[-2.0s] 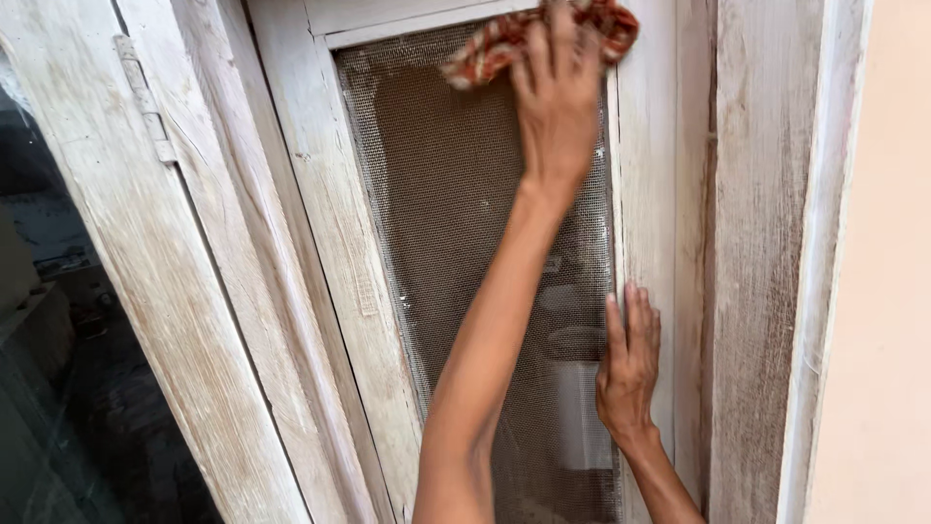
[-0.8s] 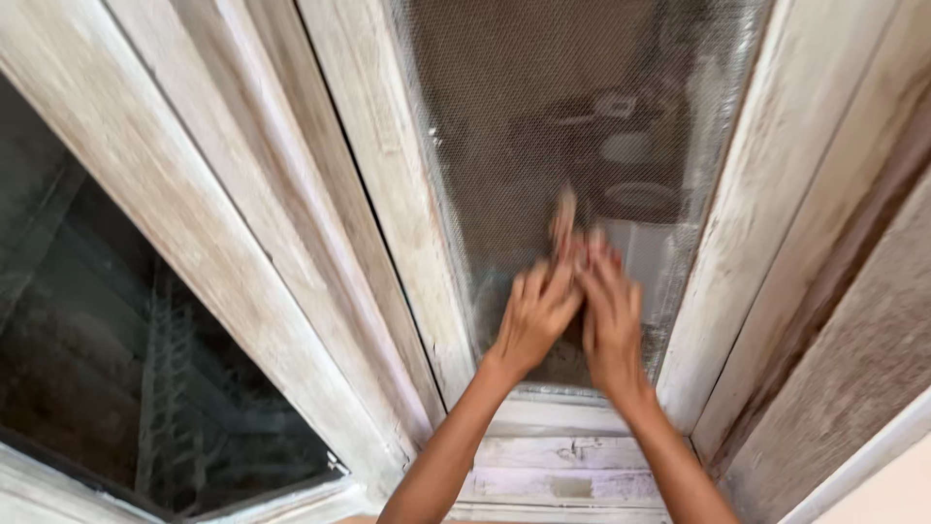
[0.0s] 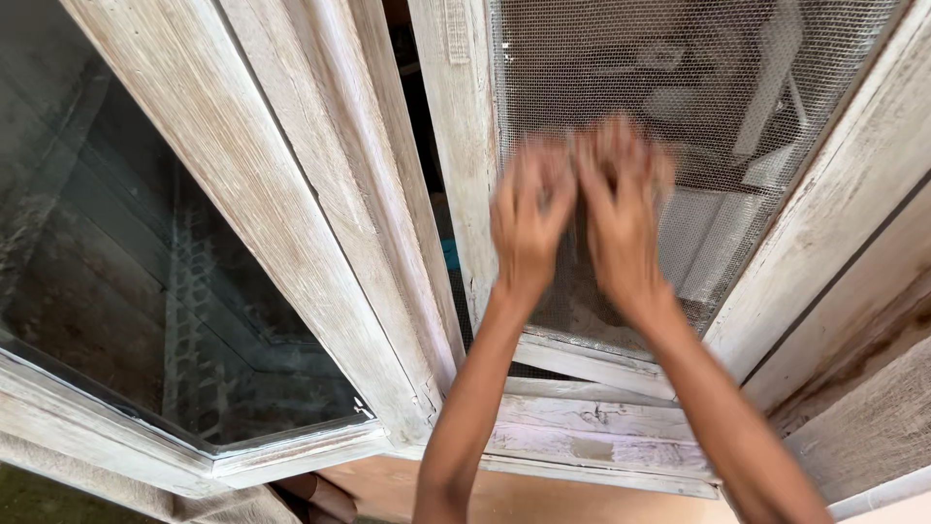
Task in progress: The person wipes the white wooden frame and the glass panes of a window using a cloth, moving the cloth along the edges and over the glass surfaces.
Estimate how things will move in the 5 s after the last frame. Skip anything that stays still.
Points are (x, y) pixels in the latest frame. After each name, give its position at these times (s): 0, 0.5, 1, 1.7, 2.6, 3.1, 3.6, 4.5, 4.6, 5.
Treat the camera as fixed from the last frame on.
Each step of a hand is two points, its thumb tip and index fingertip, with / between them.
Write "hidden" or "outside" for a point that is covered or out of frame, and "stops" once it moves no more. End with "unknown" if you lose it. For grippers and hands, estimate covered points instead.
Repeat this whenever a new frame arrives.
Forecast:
orange and white patterned cloth: (594, 157) (569, 325) (600, 335) (639, 402) (685, 415) (559, 390) (546, 435) (441, 278) (445, 282) (430, 230)
white wooden mesh window shutter: (655, 65) (681, 89) (707, 129) (639, 197) stops
left hand: (563, 214)/(570, 192) (549, 354)/(572, 322) (600, 344)/(615, 337) (620, 443)/(629, 427) (652, 439)/(675, 418) (529, 392)/(541, 365) (512, 394)/(532, 370) (449, 340)/(440, 291) (460, 352)/(443, 304) (466, 341)/(417, 289)
right hand: (598, 206)/(582, 166) (596, 354)/(577, 324) (617, 376)/(606, 352) (651, 447)/(640, 417) (681, 464)/(691, 421) (600, 384)/(595, 359) (566, 426)/(562, 407) (410, 329)/(436, 264) (423, 351)/(438, 292) (398, 275)/(411, 220)

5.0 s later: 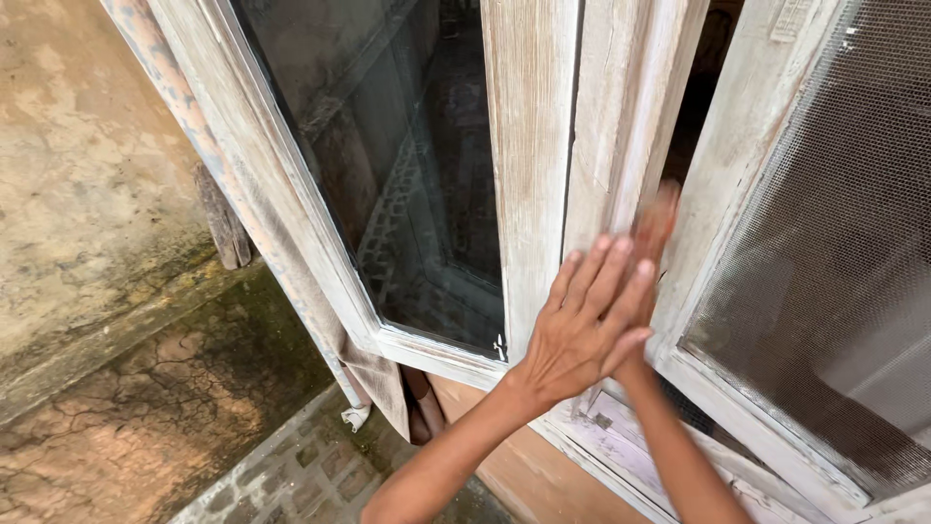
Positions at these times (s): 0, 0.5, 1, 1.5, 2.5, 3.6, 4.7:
orange and white patterned cloth: (652, 226) (670, 153) (674, 39) outside (642, 360) (620, 212) outside
left hand: (653, 325)/(643, 254) (660, 293)/(619, 201) (676, 223)/(645, 106) (666, 212)/(606, 98) (643, 405)/(617, 329) (616, 256)/(605, 202) (577, 29)/outside
right hand: (601, 249)/(636, 210) (632, 181)/(696, 112) (570, 49)/outside (609, 12)/outside (587, 365)/(621, 325) (603, 287)/(605, 237) (517, 62)/outside

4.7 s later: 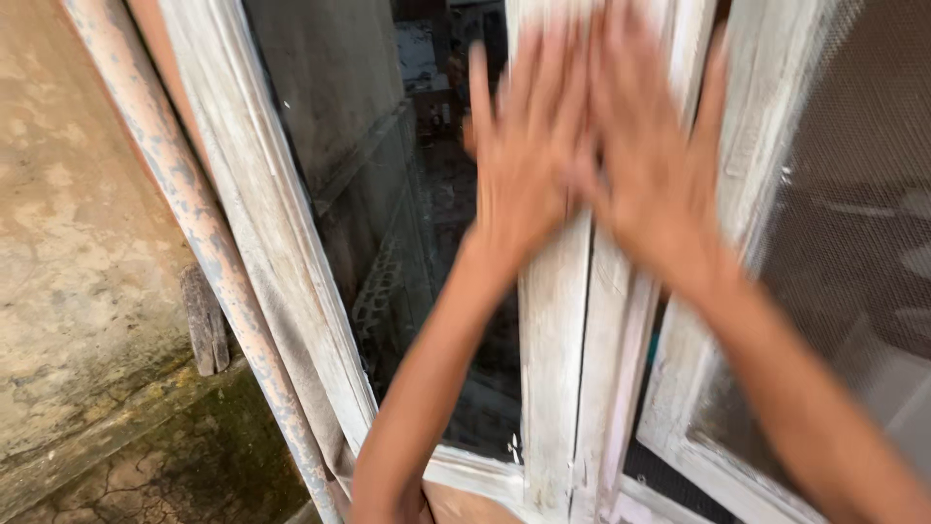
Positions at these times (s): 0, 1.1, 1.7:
orange and white patterned cloth: (582, 80) (589, 368) (584, 446)
left hand: (601, 138)/(589, 66) (605, 401)/(591, 362) (604, 489)/(594, 451)
right hand: (564, 169)/(600, 61) (583, 435)/(611, 372) (585, 520)/(605, 462)

